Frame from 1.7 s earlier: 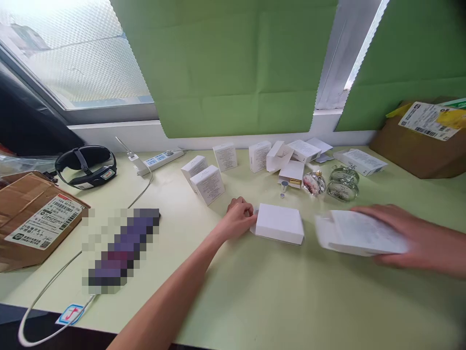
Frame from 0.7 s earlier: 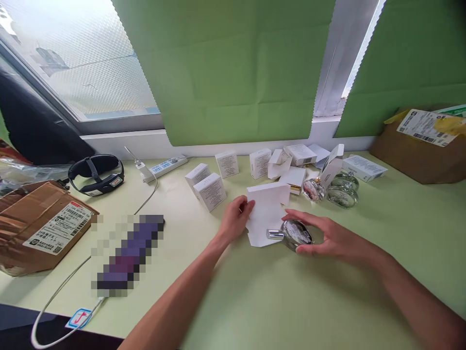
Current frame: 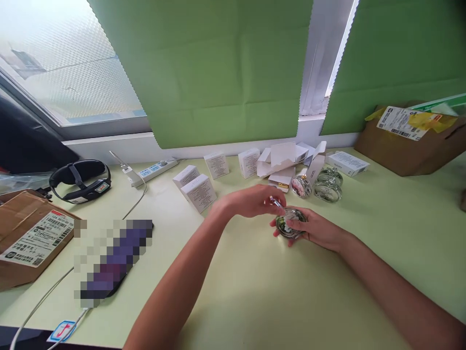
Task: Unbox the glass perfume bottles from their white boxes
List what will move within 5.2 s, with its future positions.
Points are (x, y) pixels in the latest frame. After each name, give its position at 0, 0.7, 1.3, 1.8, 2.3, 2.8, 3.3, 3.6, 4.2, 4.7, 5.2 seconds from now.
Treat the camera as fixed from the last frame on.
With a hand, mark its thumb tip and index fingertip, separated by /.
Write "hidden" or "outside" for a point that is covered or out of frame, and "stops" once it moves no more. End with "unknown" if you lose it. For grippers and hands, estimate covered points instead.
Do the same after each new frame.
greenish glass perfume bottle: (291, 223) (289, 216) (290, 211) (293, 207) stops
silver bottle cap: (276, 203) hidden hidden (263, 190) stops
white perfume box: (249, 162) (249, 162) (249, 162) (249, 162) (249, 162) (249, 162) (250, 159) (250, 157) (251, 152) (268, 229) (276, 242)
left hand: (285, 210)/(287, 206) (269, 194)/(272, 187) (261, 191)/(268, 196) (252, 197)/(257, 196) (246, 175)/(248, 165) (249, 159)/(248, 150) (270, 183)/(266, 161) (259, 176)/(264, 158) (243, 151)/(246, 140) (255, 214)/(260, 204) (258, 228)/(266, 218)
right hand: (287, 223)/(277, 217) (282, 215)/(277, 203) (279, 212)/(278, 198) (284, 208)/(285, 197) (289, 207)/(291, 189) (309, 200)/(307, 191) (305, 199)/(302, 194) (307, 198)/(303, 193) (294, 211)/(317, 225) (276, 223)/(272, 222) (299, 228)/(288, 219)

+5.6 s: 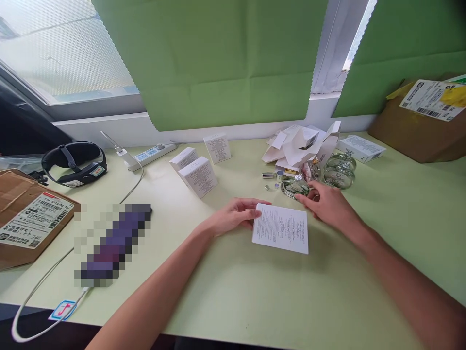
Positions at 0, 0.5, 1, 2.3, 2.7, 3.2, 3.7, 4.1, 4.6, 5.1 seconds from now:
greenish glass perfume bottle: (296, 188) (287, 180) stops
white perfume box: (280, 227) (280, 211) (283, 213) (288, 223) (292, 226) (294, 218) stops
left hand: (262, 212)/(272, 205) (260, 201)/(266, 194) (264, 209)/(270, 194) (261, 220)/(265, 210) (261, 210)/(258, 212) (268, 228)/(270, 235) (271, 226)/(273, 207) (270, 238)/(273, 207) stops
right hand: (294, 195)/(299, 191) (292, 194)/(289, 198) (291, 199)/(284, 197) (296, 245)/(282, 209) (307, 244)/(286, 205) (308, 237)/(291, 200) stops

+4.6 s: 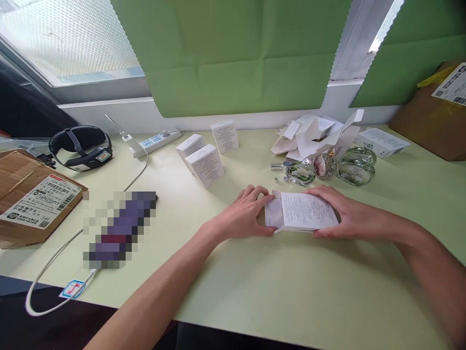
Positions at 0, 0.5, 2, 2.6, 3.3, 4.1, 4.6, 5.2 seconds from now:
white perfume box: (307, 211) (307, 212) (362, 138) stops
white cardboard insert: (274, 211) (274, 213) (293, 200) (267, 188) (251, 148) stops
round glass perfume bottle: hidden hidden (301, 219) (340, 239) (308, 217) (302, 214) (299, 211) (297, 209)
gold bottle cap: hidden hidden (276, 215) (307, 224) (275, 203) (279, 155) stops
left hand: (278, 235)/(279, 199) (277, 234)/(282, 200) (278, 202)/(278, 192) (246, 173)/(239, 184) (276, 196)/(275, 202) (280, 206)/(280, 211) (282, 199)/(276, 208) (276, 192)/(265, 210)
right hand: (315, 232)/(299, 191) (315, 233)/(299, 191) (380, 227)/(362, 220) (353, 261)/(305, 208) (300, 226)/(285, 204) (293, 222)/(280, 201) (290, 219)/(279, 200) (289, 217)/(277, 197)

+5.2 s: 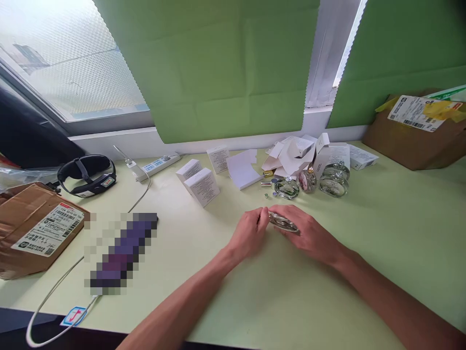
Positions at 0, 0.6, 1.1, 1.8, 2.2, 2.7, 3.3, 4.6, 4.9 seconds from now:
round glass perfume bottle: (283, 223) (285, 224) (286, 223) (293, 213) (314, 204) (319, 196) (315, 194) stops
white perfume box: (202, 188) (202, 188) (202, 188) (202, 188) (202, 188) (206, 187) (283, 220) (283, 215) (284, 219)
left hand: (265, 208)/(257, 225) (270, 212)/(262, 227) (273, 218)/(269, 222) (250, 178)/(241, 199) (258, 194)/(256, 188) (208, 181)/(207, 175) (265, 208)/(265, 198) (261, 215)/(260, 206) (262, 220)/(262, 204)
right hand: (277, 230)/(265, 212) (278, 232)/(268, 214) (276, 230)/(267, 212) (283, 219)/(275, 206) (306, 205)/(300, 194) (313, 195)/(313, 185) (291, 209)/(290, 204) (295, 212)/(293, 202) (296, 212)/(292, 204)

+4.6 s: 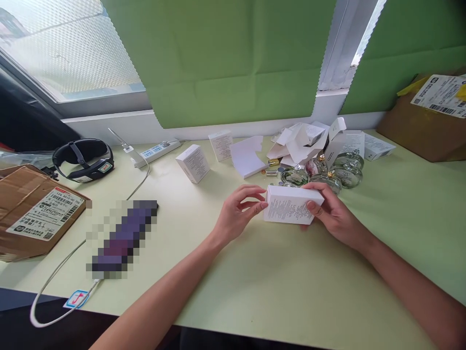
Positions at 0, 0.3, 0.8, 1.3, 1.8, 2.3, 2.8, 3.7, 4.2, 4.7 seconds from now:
white perfume box: (293, 205) (293, 210) (296, 213) (296, 214) (295, 215) (293, 217) (292, 210) (287, 213) (301, 215) (352, 102)
white cardboard insert: hidden hidden hidden hidden hidden hidden (262, 210) (257, 212) (259, 209) (252, 196)
left hand: (268, 205)/(267, 196) (269, 210)/(269, 194) (263, 204)/(266, 186) (267, 212)/(274, 212) (270, 210)/(274, 206) (270, 222)/(269, 222) (263, 215)/(260, 205) (266, 214)/(258, 221) (242, 205)/(238, 211) (241, 192)/(241, 196)
right hand: (306, 202)/(302, 191) (306, 202)/(301, 194) (307, 199)/(298, 194) (304, 201)/(295, 197) (303, 201)/(295, 197) (294, 229)/(291, 195) (292, 225)/(291, 192) (282, 230)/(286, 196) (295, 234)/(292, 199) (340, 167)/(354, 120)

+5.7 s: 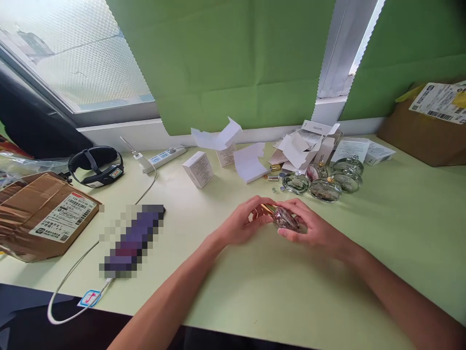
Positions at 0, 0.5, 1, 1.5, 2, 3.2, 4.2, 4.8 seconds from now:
round glass perfume bottle: (287, 220) (290, 216) (285, 226) (282, 226) (286, 226) (281, 225) (285, 197) (283, 185)
gold bottle cap: (267, 209) (246, 159) (265, 161) stops
white perfume box: (226, 157) (226, 157) (226, 157) (226, 157) (226, 157) (226, 157) (227, 150) (239, 158)
left hand: (272, 215)/(275, 207) (257, 194)/(257, 177) (263, 214)/(270, 216) (267, 205)/(259, 220) (271, 216)/(267, 224) (254, 195)/(246, 213) (227, 145)/(228, 135) (227, 151)/(220, 133)
right hand: (280, 230)/(272, 206) (280, 224)/(277, 204) (276, 234)/(269, 210) (276, 232)/(269, 214) (280, 238)/(272, 221) (280, 232)/(270, 214) (283, 207)/(288, 182) (286, 208)/(283, 196)

